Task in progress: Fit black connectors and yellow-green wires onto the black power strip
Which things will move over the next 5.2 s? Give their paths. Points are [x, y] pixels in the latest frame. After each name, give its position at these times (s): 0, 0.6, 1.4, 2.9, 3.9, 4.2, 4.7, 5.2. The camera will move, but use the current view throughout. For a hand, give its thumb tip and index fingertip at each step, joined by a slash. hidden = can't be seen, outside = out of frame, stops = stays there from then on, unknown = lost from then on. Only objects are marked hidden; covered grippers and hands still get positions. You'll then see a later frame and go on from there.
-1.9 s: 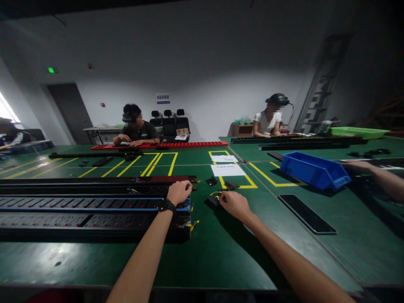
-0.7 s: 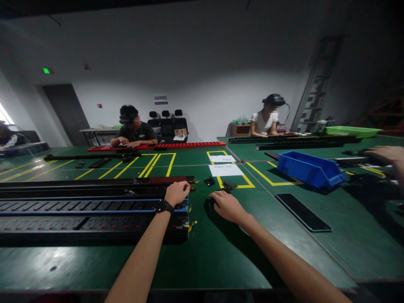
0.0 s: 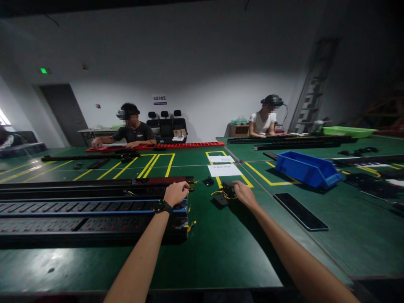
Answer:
small flat black end cap: [229, 187] hidden hidden [196, 192] [192, 192] stops

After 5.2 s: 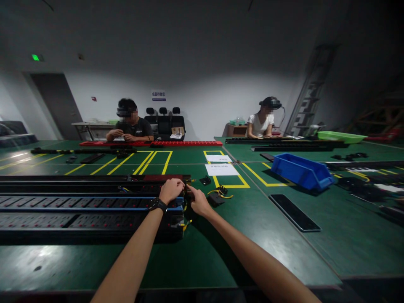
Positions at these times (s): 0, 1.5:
right hand: [194, 202]/[185, 185] [222, 194]/[217, 194]

